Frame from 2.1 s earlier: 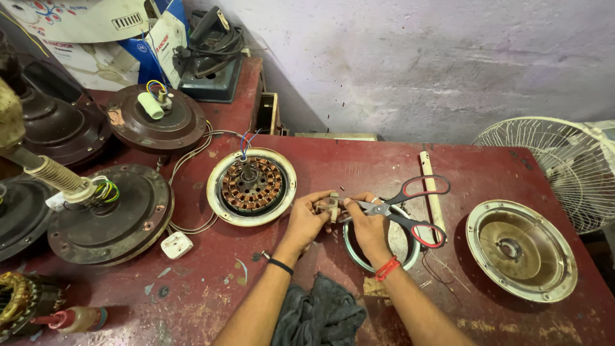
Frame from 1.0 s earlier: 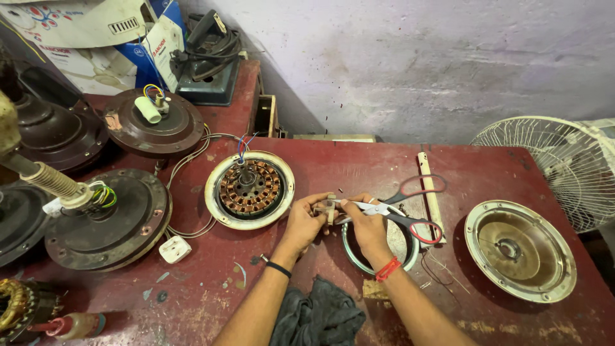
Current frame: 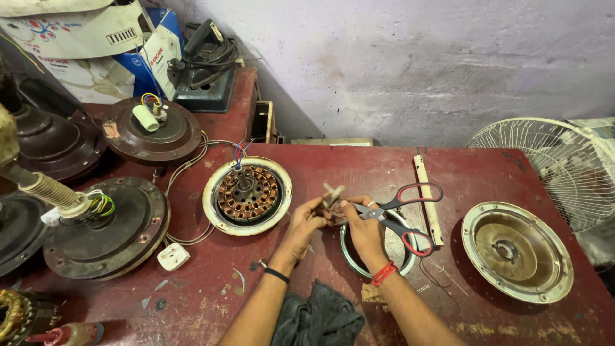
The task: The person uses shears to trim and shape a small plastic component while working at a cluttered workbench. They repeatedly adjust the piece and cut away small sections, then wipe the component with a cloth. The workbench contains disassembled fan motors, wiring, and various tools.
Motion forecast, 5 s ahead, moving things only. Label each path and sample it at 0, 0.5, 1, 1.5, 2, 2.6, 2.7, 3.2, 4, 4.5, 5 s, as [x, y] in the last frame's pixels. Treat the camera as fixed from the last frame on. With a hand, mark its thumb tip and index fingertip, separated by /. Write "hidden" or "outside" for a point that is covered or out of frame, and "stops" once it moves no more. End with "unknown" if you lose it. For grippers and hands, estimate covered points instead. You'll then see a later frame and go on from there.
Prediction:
red and black scissors: [387, 214] [386, 214] [390, 217] [384, 216] [385, 211] [386, 211] [386, 211] [383, 215] [381, 216] [380, 218] [376, 222]
small plastic component: [332, 202] [336, 206] [318, 203] [315, 198] [321, 197] stops
right hand: [344, 203]/[344, 205] [344, 205]/[343, 208] [347, 206]/[347, 207] [340, 207]/[340, 208] [341, 207]/[342, 209] [341, 208]/[343, 213] [343, 208]/[344, 212] [340, 212]/[341, 216] [340, 209]/[340, 213] [339, 209]/[339, 214] [335, 212]/[335, 217]

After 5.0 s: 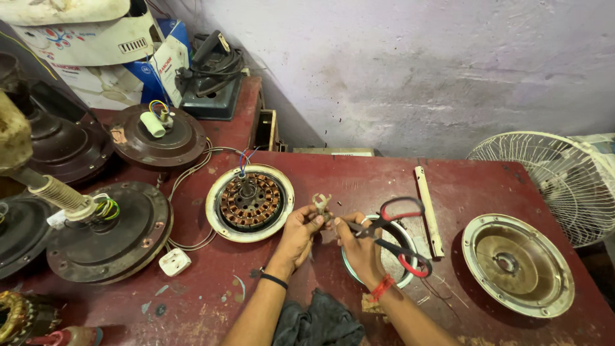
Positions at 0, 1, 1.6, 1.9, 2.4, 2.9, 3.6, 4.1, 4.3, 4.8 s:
red and black scissors: [378, 233] [377, 236] [372, 244] stops

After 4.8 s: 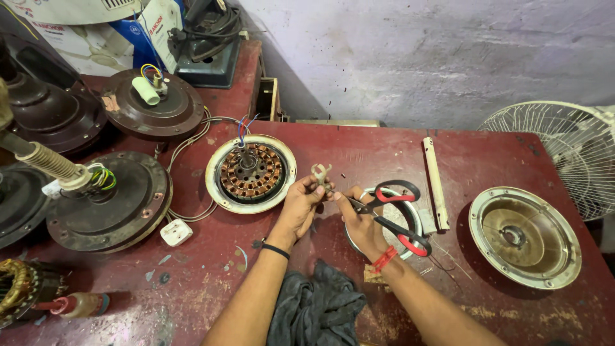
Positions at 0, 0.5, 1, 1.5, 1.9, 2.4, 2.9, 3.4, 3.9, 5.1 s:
red and black scissors: [376, 211] [375, 208] [380, 202] [390, 195] [390, 196] [389, 195] [390, 196] [388, 196] [389, 196] [393, 204]
right hand: [336, 194]/[340, 205] [338, 193]/[336, 203] [342, 191]/[343, 202] [346, 187]/[351, 198] [345, 189]/[350, 199] [345, 189]/[349, 200] [344, 190]/[349, 201] [344, 190]/[349, 201] [345, 190]/[350, 200] [353, 185]/[351, 189]

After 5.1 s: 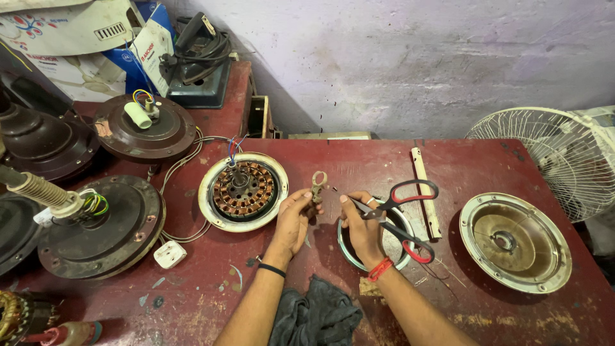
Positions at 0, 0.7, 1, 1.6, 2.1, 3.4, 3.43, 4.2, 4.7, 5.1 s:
red and black scissors: [384, 215] [377, 222] [375, 223] [364, 222] [371, 216] [378, 202] [378, 202] [379, 203] [381, 202] [384, 205]
small plastic component: [317, 187] [320, 186] [324, 189] [324, 197] [322, 192] [313, 194] [312, 193] [316, 204] stops
left hand: [308, 193]/[318, 192] [318, 199]/[317, 190] [325, 204]/[321, 192] [320, 206]/[320, 192] [315, 202]/[316, 192] [324, 211]/[314, 182] [324, 211]/[314, 184] [331, 212]/[322, 201] stops
right hand: [344, 198]/[343, 202] [353, 196]/[341, 191] [341, 204]/[341, 201] [328, 205]/[328, 198] [333, 203]/[335, 202] [342, 200]/[341, 203] [341, 200]/[340, 204] [342, 203]/[343, 209] stops

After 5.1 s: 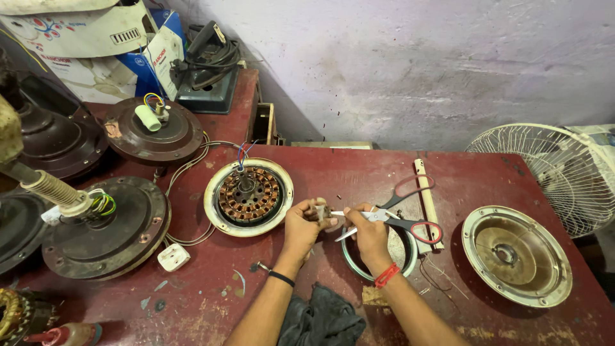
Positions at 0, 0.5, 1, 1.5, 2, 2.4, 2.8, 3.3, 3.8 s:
red and black scissors: [387, 215] [389, 213] [391, 216] [392, 215] [387, 244] [348, 313] stops
small plastic component: [321, 210] [320, 209] [321, 210] [320, 208] [311, 200] [309, 199] [306, 198] [308, 198] [312, 197]
left hand: [335, 221]/[328, 205] [336, 220]/[329, 204] [338, 221]/[331, 207] [334, 220]/[329, 203] [320, 213]/[320, 193] [315, 210]/[317, 193] [314, 210]/[311, 192] [323, 209]/[318, 203] [324, 209]/[320, 193]
right hand: [348, 210]/[351, 217] [351, 210]/[354, 217] [350, 209]/[353, 217] [350, 211]/[353, 220] [375, 271]/[370, 265] [359, 314]/[356, 300] [359, 207]/[363, 195] [342, 194]/[343, 194] [492, 251]/[503, 253]

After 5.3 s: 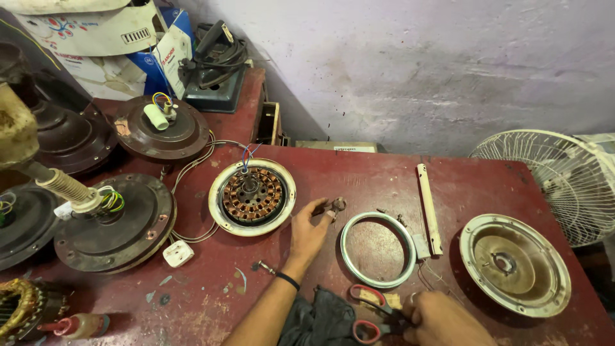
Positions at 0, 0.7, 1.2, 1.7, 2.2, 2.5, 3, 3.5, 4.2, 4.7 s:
red and black scissors: [396, 321] hidden hidden hidden hidden hidden [397, 318] [386, 318] [382, 322] [443, 196]
small plastic component: [334, 208] [333, 202] [333, 202] [333, 202] [333, 202] [333, 202] [333, 202] [333, 202] [320, 210] [324, 201]
dark grey cloth: [320, 321] [316, 290] [353, 258] [382, 253] [357, 270] [338, 260] [339, 278] [315, 315] stops
left hand: [331, 214]/[325, 200] [273, 206]/[316, 204] [329, 242]/[360, 242] [318, 230]/[360, 231] [324, 260]/[339, 264] [345, 241]/[347, 221] [320, 252]/[328, 246] [326, 226]/[327, 193] [327, 221]/[321, 211] [334, 226]/[319, 200]
right hand: [407, 332]/[403, 317] [333, 272]/[335, 257] [349, 231]/[362, 219] [392, 207]/[373, 214] [358, 225]/[346, 245] [368, 233]/[344, 235] [340, 240]/[332, 254] [377, 328]/[372, 296] [413, 334]/[407, 320] [442, 204]/[428, 205]

